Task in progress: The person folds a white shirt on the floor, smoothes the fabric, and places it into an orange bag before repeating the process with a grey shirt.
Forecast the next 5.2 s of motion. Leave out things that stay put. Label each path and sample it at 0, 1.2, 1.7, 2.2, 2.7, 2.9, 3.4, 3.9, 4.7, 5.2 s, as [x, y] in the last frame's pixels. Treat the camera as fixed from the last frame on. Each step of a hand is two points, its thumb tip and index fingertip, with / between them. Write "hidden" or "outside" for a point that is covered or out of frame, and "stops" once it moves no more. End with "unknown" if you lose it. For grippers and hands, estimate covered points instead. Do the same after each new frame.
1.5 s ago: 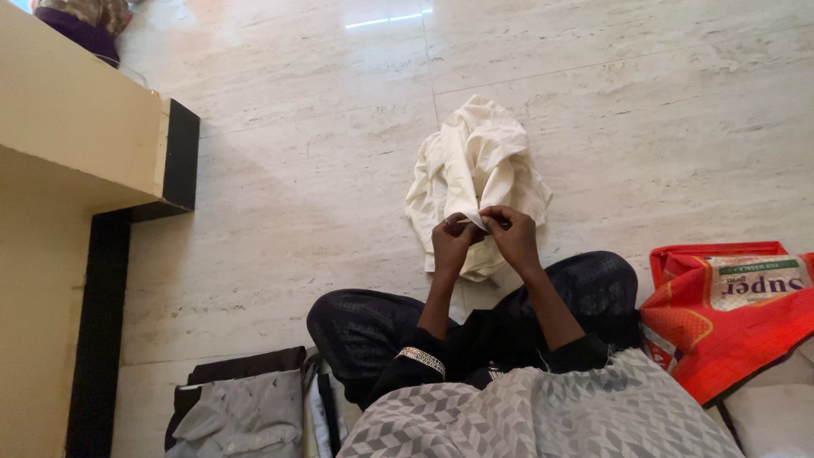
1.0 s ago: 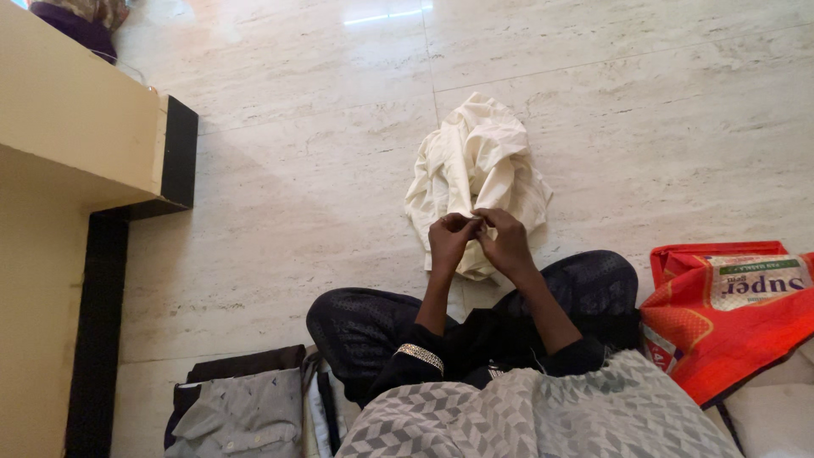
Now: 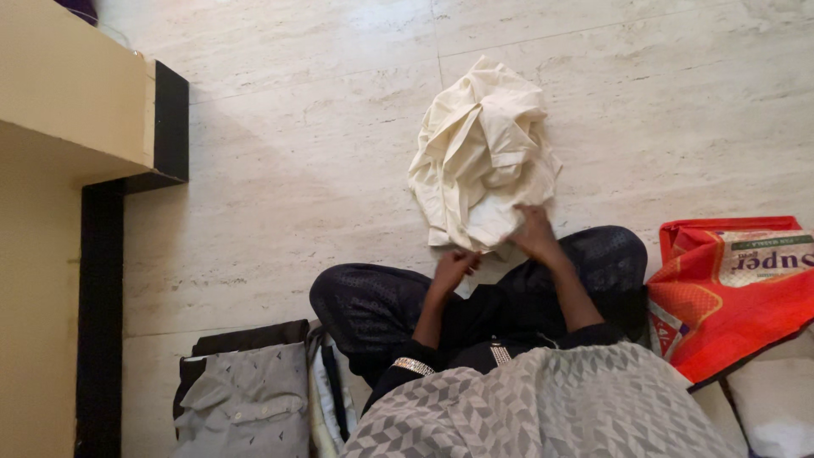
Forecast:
white long-sleeved shirt: [483, 155] [469, 127] [458, 132] [445, 172] [466, 152] [516, 84] [492, 88] [454, 113] [430, 168] [448, 161]
left hand: [479, 253]/[479, 262] [425, 189]/[433, 178] [395, 197]/[418, 173] [381, 223]/[401, 209] [364, 177]/[392, 161] [348, 103]/[391, 70] [418, 192]/[425, 199] [274, 215]/[289, 185] [247, 237]/[272, 214] [250, 91]/[262, 88]
right hand: [504, 239]/[515, 205] [471, 205]/[484, 177] [471, 188]/[479, 161] [480, 205]/[490, 165] [570, 129]/[546, 130] [647, 95]/[655, 72] [448, 247]/[449, 228] [524, 177]/[544, 165] [530, 157]/[539, 163] [604, 99]/[610, 106]

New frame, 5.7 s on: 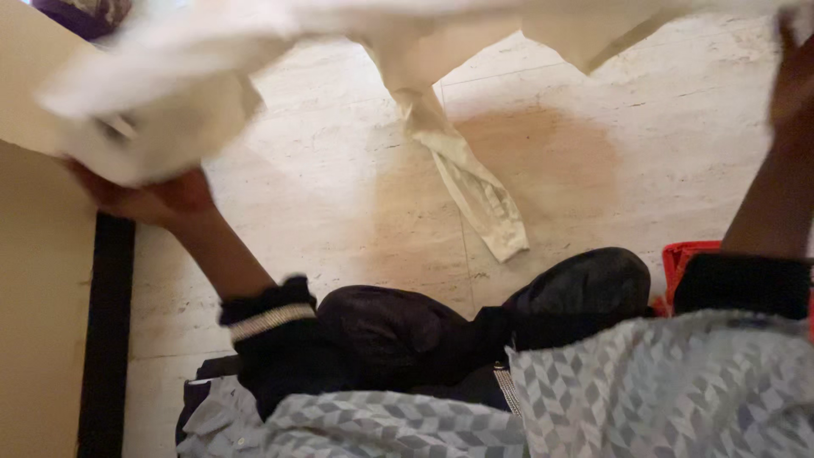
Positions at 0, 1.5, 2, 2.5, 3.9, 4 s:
white long-sleeved shirt: [420, 32] [491, 141] [487, 137] [488, 140] [477, 149] [477, 149]
left hand: [62, 141]/[68, 99] [404, 241]/[398, 218] [400, 219]/[394, 214] [418, 252]/[400, 256] [384, 208]/[355, 194] [382, 208]/[351, 194]
right hand: [770, 36]/[773, 44] [527, 225]/[550, 203] [474, 254]/[481, 227] [492, 233]/[504, 211] [554, 165]/[573, 147] [560, 162]/[583, 145]

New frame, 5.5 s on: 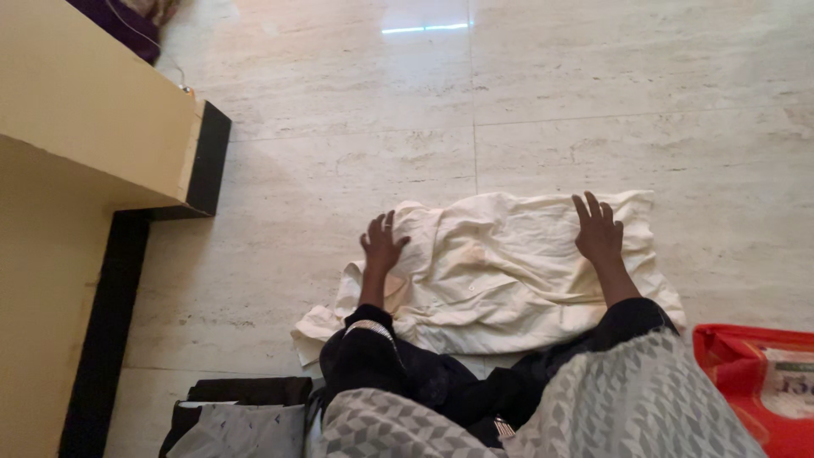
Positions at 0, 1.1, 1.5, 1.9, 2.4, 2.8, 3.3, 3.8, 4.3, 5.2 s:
white long-sleeved shirt: [496, 270] [498, 312] [513, 254] [527, 108] [501, 205] [502, 208] [489, 217] [507, 176] [507, 176] [506, 216]
left hand: [408, 238]/[390, 212] [437, 328]/[423, 305] [437, 238]/[429, 232] [416, 93]/[416, 61] [390, 242]/[389, 230] [429, 268]/[440, 263] [413, 297]/[398, 264] [448, 231]/[426, 205] [432, 237]/[412, 202] [440, 332]/[449, 323]
right hand: [585, 231]/[576, 199] [543, 356]/[544, 321] [568, 258]/[571, 243] [634, 133]/[643, 136] [586, 296]/[589, 283] [498, 272]/[499, 231] [490, 277]/[497, 248] [548, 236]/[571, 211] [546, 229]/[570, 203] [581, 300]/[604, 270]

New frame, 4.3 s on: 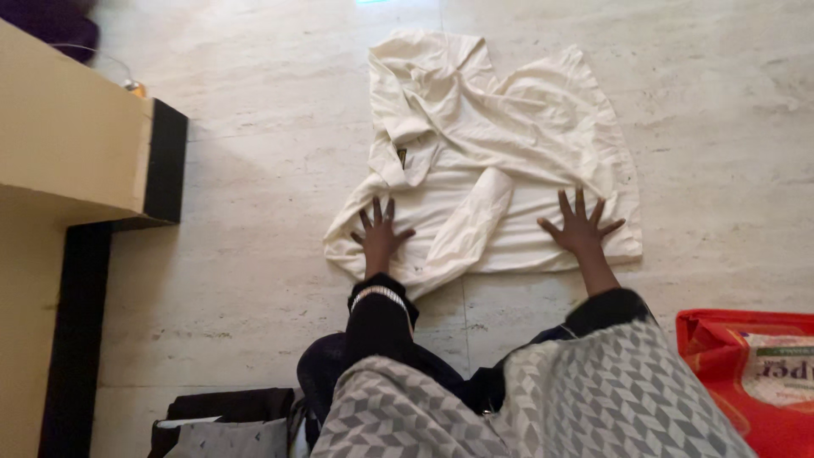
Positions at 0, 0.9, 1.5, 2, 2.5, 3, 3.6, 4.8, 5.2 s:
white long-sleeved shirt: [490, 165] [492, 220] [485, 205] [462, 206] [452, 243] [452, 243] [452, 243] [463, 206] [460, 197]
left hand: [415, 234]/[392, 197] [427, 336]/[437, 325] [409, 260]/[408, 238] [323, 201]/[291, 199] [284, 244]/[263, 250] [287, 273]/[267, 278] [294, 292]/[271, 286] [341, 269]/[308, 258] [379, 256]/[352, 233]
right hand: [537, 223]/[562, 192] [575, 297]/[599, 264] [481, 303]/[495, 269] [480, 312]/[495, 273] [420, 348]/[423, 320] outside/[346, 445] outside [447, 323]/[446, 291] [438, 348]/[431, 343]

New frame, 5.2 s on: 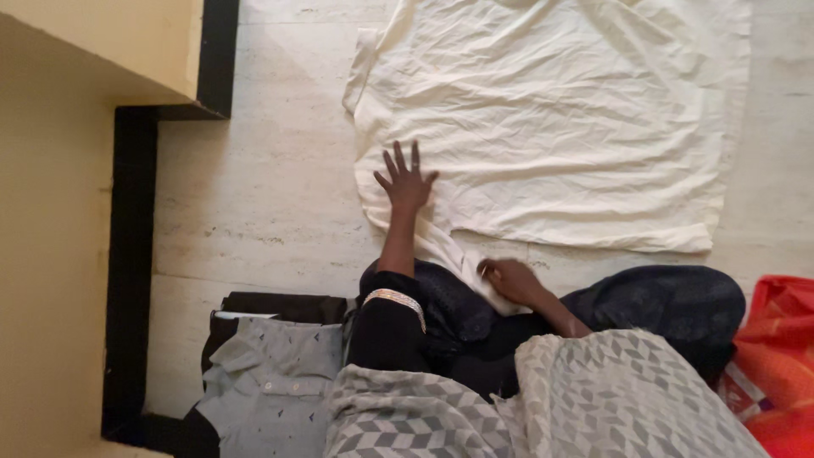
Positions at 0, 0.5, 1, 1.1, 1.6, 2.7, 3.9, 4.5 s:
white long-sleeved shirt: [541, 117] [539, 114] [539, 114] [539, 114] [539, 114] [543, 131] [549, 86] [551, 126]
left hand: [435, 175]/[409, 146] [471, 219]/[433, 181] [484, 169]/[478, 139] [455, 149]/[443, 119] [487, 148]/[475, 118] [413, 223]/[378, 187] [411, 141]/[391, 118] [413, 216]/[401, 184]
right hand: [490, 274]/[482, 269] [577, 210]/[607, 186] [511, 175]/[522, 148] [550, 163]/[571, 136] [533, 156]/[547, 128] [642, 254]/[639, 245] [631, 168]/[655, 137] [588, 226]/[619, 191]

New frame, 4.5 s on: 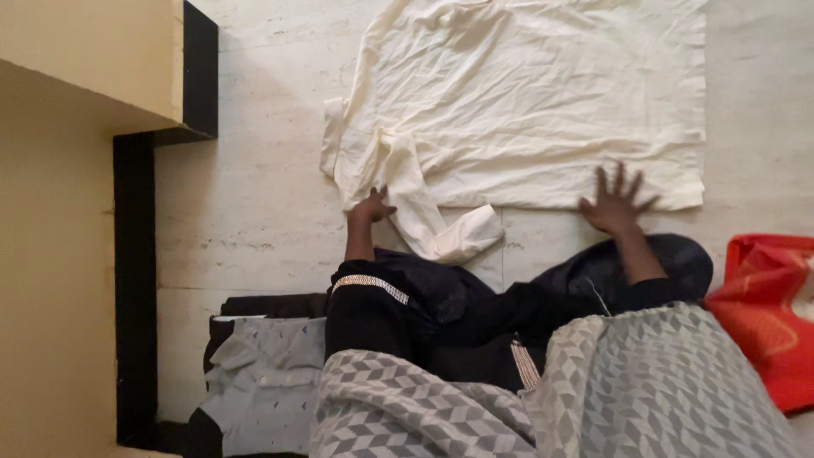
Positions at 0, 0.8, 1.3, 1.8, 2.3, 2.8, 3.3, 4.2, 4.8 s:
white long-sleeved shirt: [521, 108] [490, 118] [493, 133] [503, 127] [510, 121] [515, 96] [522, 111] stops
left hand: [401, 210]/[386, 182] [369, 196]/[320, 186] [371, 201]/[346, 189] [356, 189]/[350, 198] [357, 184]/[359, 194] [353, 181]/[335, 182] [437, 173]/[424, 152] [437, 205]/[416, 187] [389, 165]/[370, 146]
right hand: [567, 198]/[592, 161] [613, 32]/[600, 7] [616, 35]/outside outside [706, 144]/[700, 114] [674, 158]/[671, 141] [555, 167]/[572, 135] [572, 205]/[596, 173] [543, 140]/[558, 110]

